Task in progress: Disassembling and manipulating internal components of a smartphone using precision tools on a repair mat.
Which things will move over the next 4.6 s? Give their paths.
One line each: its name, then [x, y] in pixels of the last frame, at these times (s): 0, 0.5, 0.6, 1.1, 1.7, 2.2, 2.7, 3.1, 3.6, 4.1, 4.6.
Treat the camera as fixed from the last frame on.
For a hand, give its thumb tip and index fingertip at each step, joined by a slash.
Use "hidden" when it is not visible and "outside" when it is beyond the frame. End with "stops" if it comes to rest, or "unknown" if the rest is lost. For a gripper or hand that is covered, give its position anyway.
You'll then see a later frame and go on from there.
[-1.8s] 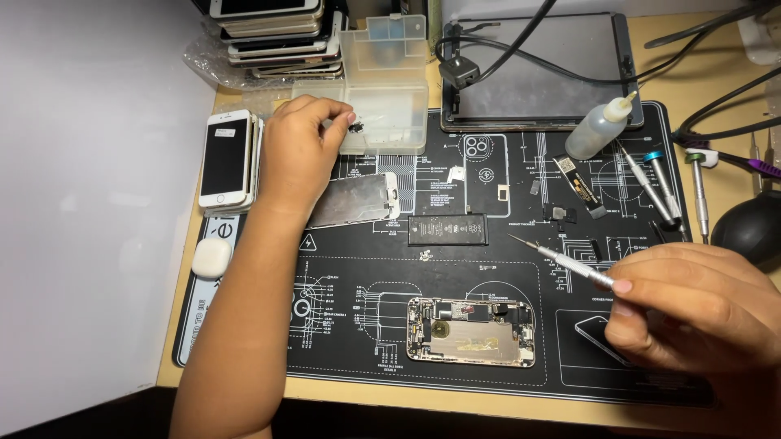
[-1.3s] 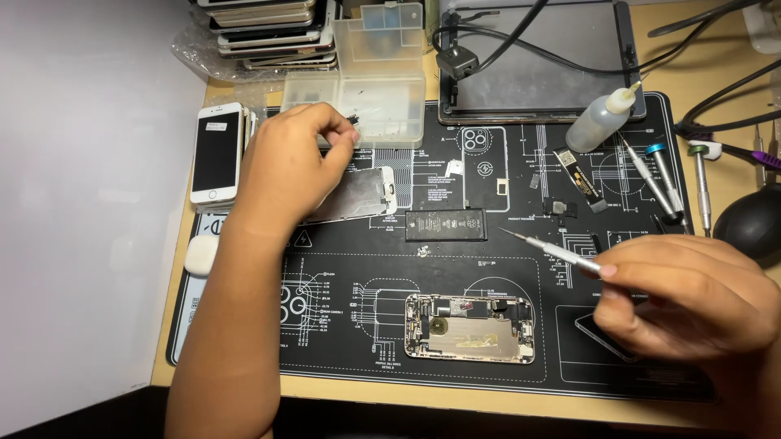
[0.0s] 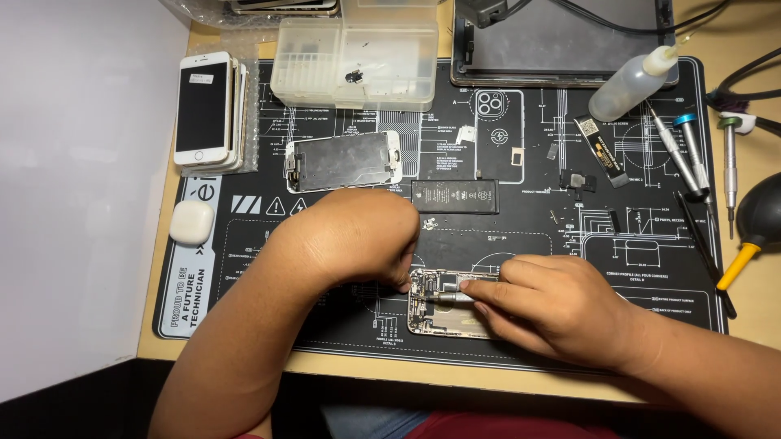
silver precision screwdriver with red cap: [464, 298] [463, 296] [463, 296] [464, 302] [461, 303] [460, 309] [459, 312] [459, 309] [460, 304] [463, 300] [471, 289]
right hand: [480, 305]/[465, 285] [478, 304]/[464, 283] [478, 304]/[464, 283] [471, 313]/[466, 289] [478, 321]/[456, 296] [485, 318]/[457, 291] [483, 331]/[455, 304] [481, 325]/[456, 298] [467, 323]/[459, 291] [474, 315]/[459, 291] [492, 307]/[473, 280]

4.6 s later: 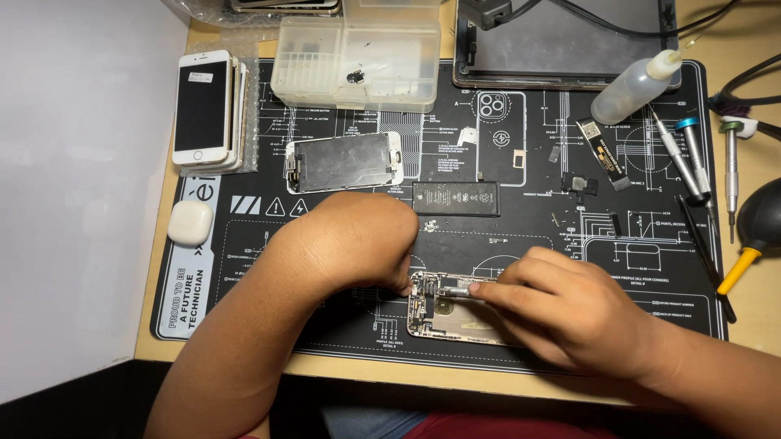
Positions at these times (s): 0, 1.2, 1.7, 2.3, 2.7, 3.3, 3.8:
silver precision screwdriver with red cap: [472, 293] [507, 259] [508, 258] [495, 280] [474, 304] [472, 300] [479, 294]
left hand: [401, 290]/[389, 263] [405, 257]/[408, 269] [412, 256]/[420, 266] [390, 255]/[403, 260] [401, 263]/[397, 260] [405, 277]/[398, 259] [401, 273]/[395, 267]
right hand: [493, 311]/[474, 283] [515, 268]/[497, 250] [515, 265]/[501, 248] [508, 294]/[493, 272] [489, 317]/[468, 298] [489, 308]/[467, 292] [497, 306]/[473, 285]

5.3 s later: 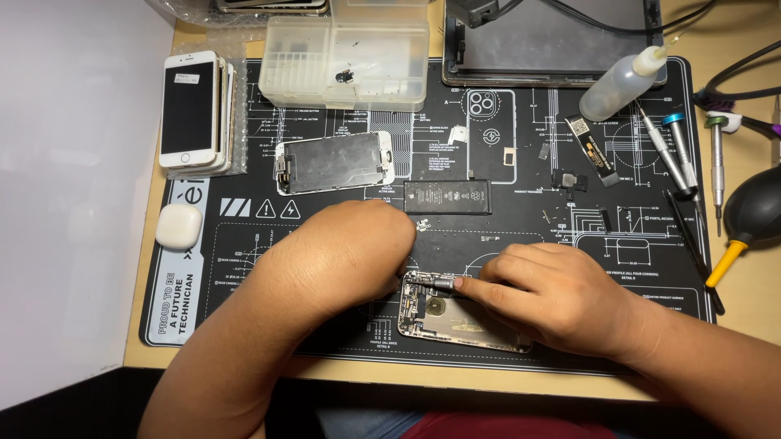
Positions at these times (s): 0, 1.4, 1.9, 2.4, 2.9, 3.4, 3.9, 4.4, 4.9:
silver precision screwdriver with red cap: [464, 287] [462, 283] [463, 282] [462, 281] [466, 280] [504, 263] stops
left hand: [385, 272]/[384, 262] [389, 271]/[384, 262] [388, 268]/[385, 262] [396, 273]/[384, 262] [395, 261]/[392, 267] [421, 239]/[411, 241] [413, 252]/[403, 245] [409, 275]/[398, 272] [409, 268]/[395, 263]
right hand: [488, 297]/[460, 279] [482, 293]/[457, 278] [485, 291]/[457, 276] [483, 289]/[456, 274] [482, 292]/[459, 273] [516, 275]/[505, 253] [515, 275]/[504, 253] [519, 265]/[512, 249] [516, 268]/[502, 243]

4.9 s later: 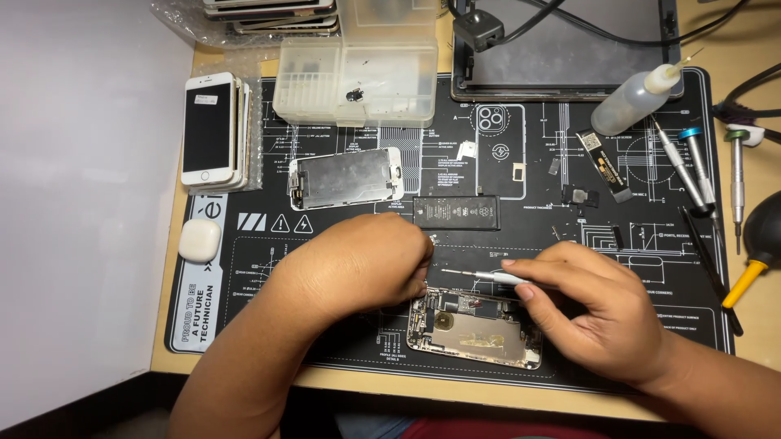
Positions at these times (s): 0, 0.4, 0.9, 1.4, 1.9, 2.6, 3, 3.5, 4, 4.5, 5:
silver precision screwdriver with red cap: [512, 279] [517, 300] [540, 307] [466, 315] [435, 316] [427, 316] [418, 326] [426, 332] [421, 317] [428, 318] [431, 317]
left hand: [418, 284]/[404, 278] [403, 284]/[407, 290] [401, 295]/[386, 299] [407, 302]/[387, 284] [402, 303]/[394, 284] [398, 300]/[394, 282] [403, 306]/[395, 282] [404, 312]/[392, 278] [406, 311]/[395, 278] [409, 308]/[393, 281] [387, 291]/[388, 285]
right hand: [523, 289]/[509, 264] [519, 312]/[523, 298] [537, 324]/[523, 309] [455, 329]/[484, 314] [425, 323]/[435, 316] [426, 319]/[426, 313] [425, 328]/[415, 330] [423, 329]/[423, 327] [427, 319]/[414, 314] [428, 331]/[430, 315] [435, 316]/[439, 315]

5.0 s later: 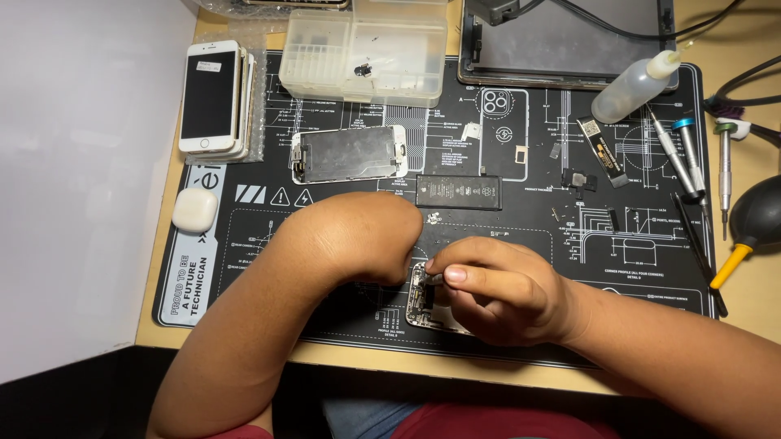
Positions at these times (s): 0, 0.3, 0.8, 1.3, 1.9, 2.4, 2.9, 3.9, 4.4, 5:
silver precision screwdriver with red cap: [439, 279] [435, 284] [433, 280] [445, 267] [479, 248] [504, 209] [489, 218] [489, 295] [533, 257] [504, 266]
left hand: [389, 263]/[389, 259] [388, 262]/[388, 259] [389, 263]/[389, 257] [389, 264]/[387, 262] [400, 261]/[384, 259] [395, 261]/[387, 256] [390, 264]/[380, 262] [392, 264]/[393, 263] [394, 266]/[392, 264] [405, 256]/[415, 268]
right hand: [442, 281]/[450, 274] [441, 291]/[437, 286] [433, 285]/[431, 281] [436, 274]/[445, 254] [478, 273]/[522, 218] [494, 232]/[540, 172] [487, 242]/[522, 195] [460, 274]/[455, 256] [487, 247]/[478, 246] [465, 274]/[467, 262]

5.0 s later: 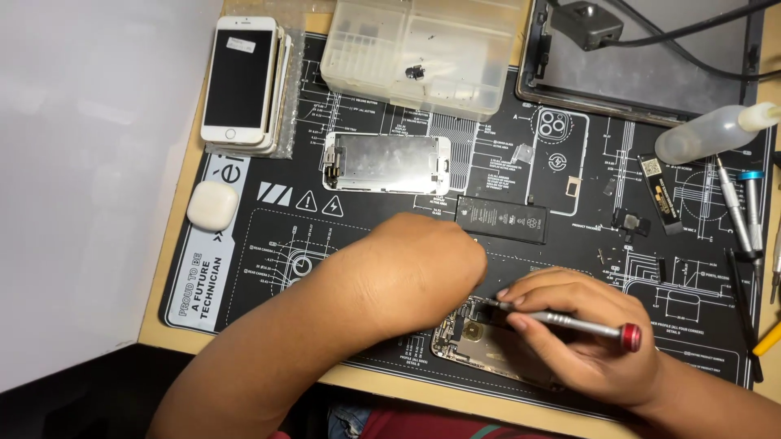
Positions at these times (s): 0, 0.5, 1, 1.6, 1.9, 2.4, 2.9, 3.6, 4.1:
silver precision screwdriver with red cap: [558, 320] [530, 335] [528, 337] [531, 335] [531, 334] [531, 335] [530, 335] [529, 345] [531, 345]
left hand: [440, 283]/[447, 294] [445, 297]/[440, 299] [452, 299]/[443, 296] [451, 299]/[445, 301] [446, 297]/[441, 304] [447, 299]/[443, 304] [455, 301]/[445, 299] [449, 304]/[441, 304] [456, 299]/[446, 293]
right hand: [512, 319]/[516, 308] [493, 339]/[489, 330] [491, 340]/[492, 329] [501, 344]/[494, 329] [500, 345]/[494, 329] [497, 346]/[493, 332] [500, 343]/[493, 330] [505, 352]/[491, 334] [514, 351]/[494, 333]

